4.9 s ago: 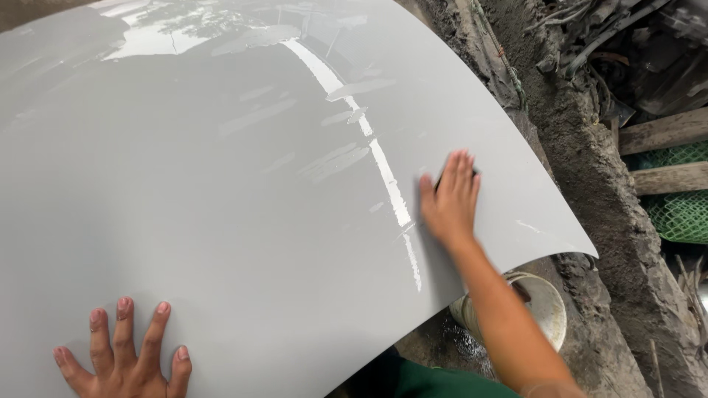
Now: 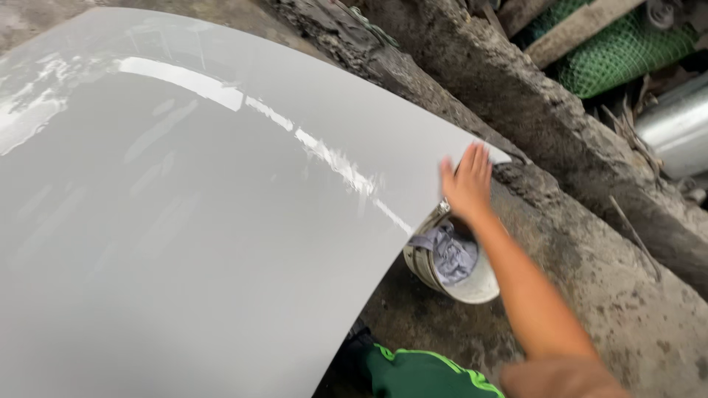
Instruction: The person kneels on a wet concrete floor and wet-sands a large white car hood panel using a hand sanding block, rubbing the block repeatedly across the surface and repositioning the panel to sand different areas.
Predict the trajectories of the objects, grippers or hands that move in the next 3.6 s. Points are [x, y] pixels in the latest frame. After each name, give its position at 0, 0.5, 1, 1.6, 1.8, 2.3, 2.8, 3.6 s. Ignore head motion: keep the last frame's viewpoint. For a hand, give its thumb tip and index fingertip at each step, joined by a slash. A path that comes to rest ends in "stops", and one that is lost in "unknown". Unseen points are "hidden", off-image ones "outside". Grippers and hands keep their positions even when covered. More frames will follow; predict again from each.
black sanding block: [470, 166] [415, 179] [293, 128] [206, 96] [175, 84] [84, 179] outside outside
right hand: [449, 152]/[480, 137] [396, 188]/[423, 154] [272, 175]/[281, 122] [268, 65]/[290, 27] [170, 140]/[168, 80] [184, 71]/[207, 21] [23, 368]/outside outside

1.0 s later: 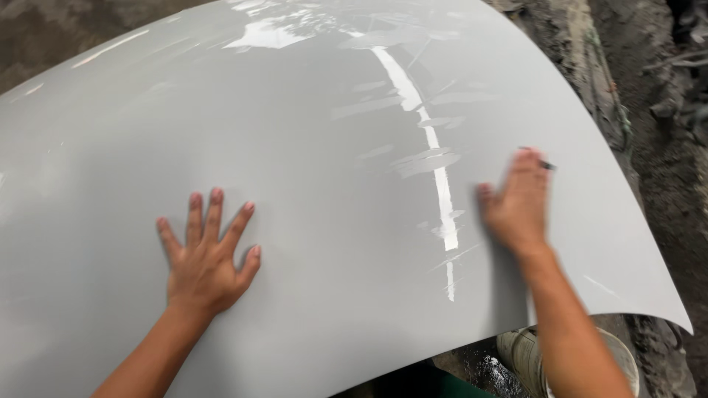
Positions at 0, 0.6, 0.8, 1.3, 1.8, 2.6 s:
black sanding block: [535, 166] [492, 98] [478, 75] [381, 95] [270, 117] [257, 46]
right hand: [483, 187]/[525, 154] [549, 107]/[586, 92] [437, 108]/[470, 69] [492, 71]/[532, 48] [261, 182]/[270, 118] [228, 92]/[251, 41]

